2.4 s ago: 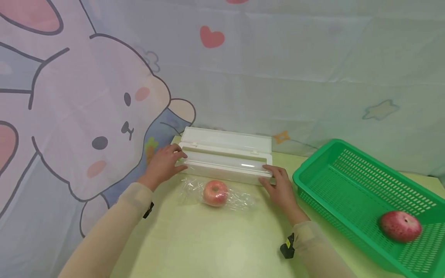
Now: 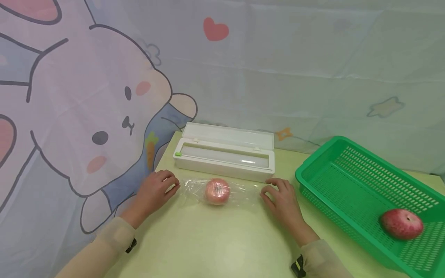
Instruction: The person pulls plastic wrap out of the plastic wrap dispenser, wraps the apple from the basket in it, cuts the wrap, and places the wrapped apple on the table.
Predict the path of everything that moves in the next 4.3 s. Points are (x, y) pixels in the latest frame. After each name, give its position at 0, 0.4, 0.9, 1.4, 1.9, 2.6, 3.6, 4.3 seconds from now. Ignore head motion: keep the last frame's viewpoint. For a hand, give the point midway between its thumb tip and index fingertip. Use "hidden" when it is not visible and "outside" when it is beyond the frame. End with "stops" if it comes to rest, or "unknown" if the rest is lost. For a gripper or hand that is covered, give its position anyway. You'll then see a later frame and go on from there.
red-yellow apple: (217, 192) (217, 192) (217, 192) (217, 188) (217, 188) (217, 190) (237, 188) (249, 188)
clear plastic wrap sheet: (220, 192) (219, 191) (219, 191) (218, 188) (218, 189) (218, 190) (237, 189) (248, 189)
left hand: (188, 182) (188, 186) (190, 187) (224, 184) (223, 186) (223, 185) (243, 185) (254, 186)
right hand: (265, 190) (264, 190) (265, 187) (233, 183) (232, 188) (233, 187) (251, 183) (266, 182)

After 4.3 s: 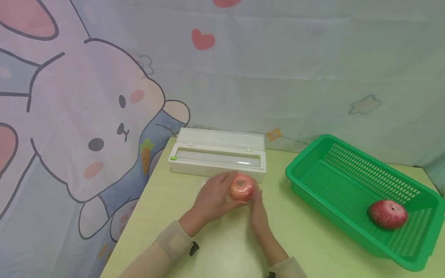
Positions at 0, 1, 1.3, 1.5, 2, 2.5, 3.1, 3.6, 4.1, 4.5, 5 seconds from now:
red-yellow apple: (242, 188) (248, 189) (245, 187) (245, 188) (243, 188) (245, 195) (247, 196) (248, 194) stops
clear plastic wrap sheet: (241, 188) (248, 190) (244, 187) (244, 188) (242, 188) (245, 195) (246, 196) (248, 194) stops
right hand: (258, 180) (265, 178) (269, 184) (269, 185) (264, 184) (258, 183) (255, 184) (257, 182) stops

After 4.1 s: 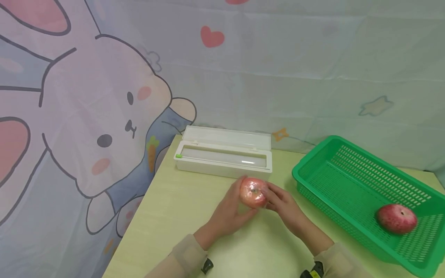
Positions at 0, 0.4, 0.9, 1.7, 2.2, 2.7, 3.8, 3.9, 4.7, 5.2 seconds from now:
red-yellow apple: (254, 192) (257, 193) (259, 193) (258, 190) (256, 189) (257, 189) (259, 191) (259, 191) (256, 195) (269, 195)
clear plastic wrap sheet: (254, 192) (256, 193) (257, 193) (256, 190) (255, 189) (255, 189) (255, 190) (255, 191) (253, 194) (263, 194)
left hand: (255, 188) (255, 188) (256, 189) (255, 186) (250, 186) (248, 182) (250, 179) (249, 180) (247, 179) (253, 184)
right hand: (264, 182) (267, 182) (265, 182) (260, 185) (259, 184) (259, 183) (260, 186) (260, 185) (259, 190) (267, 191)

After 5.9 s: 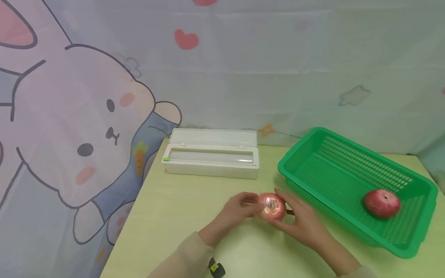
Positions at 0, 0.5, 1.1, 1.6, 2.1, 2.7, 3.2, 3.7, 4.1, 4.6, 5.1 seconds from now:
red-yellow apple: (271, 208) (288, 212) (288, 211) (278, 212) stops
clear plastic wrap sheet: (271, 208) (287, 213) stops
left hand: (264, 196) (280, 199) (281, 199) (266, 197) (236, 189) (202, 172) (192, 161) stops
right hand: (273, 201) (290, 203) (291, 204) (294, 212) (284, 205) (267, 188) (246, 175) (244, 165) stops

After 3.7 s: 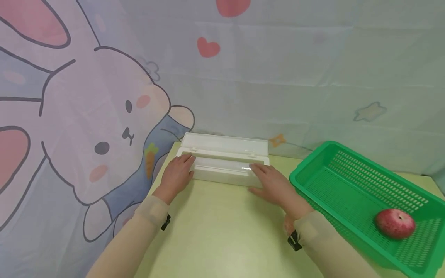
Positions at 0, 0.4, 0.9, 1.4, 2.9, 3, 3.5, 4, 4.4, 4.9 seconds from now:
clear plastic wrap sheet: hidden hidden hidden hidden (222, 167) (222, 166) (222, 163) (222, 160) (222, 157) (221, 155)
left hand: (202, 163) (203, 164) (203, 164) (202, 165) (200, 165) (199, 165) (197, 161) (199, 155) (196, 151) (198, 148)
right hand: (254, 173) (253, 173) (253, 175) (253, 175) (254, 169) (254, 168) (254, 165) (254, 159) (254, 155) (255, 150)

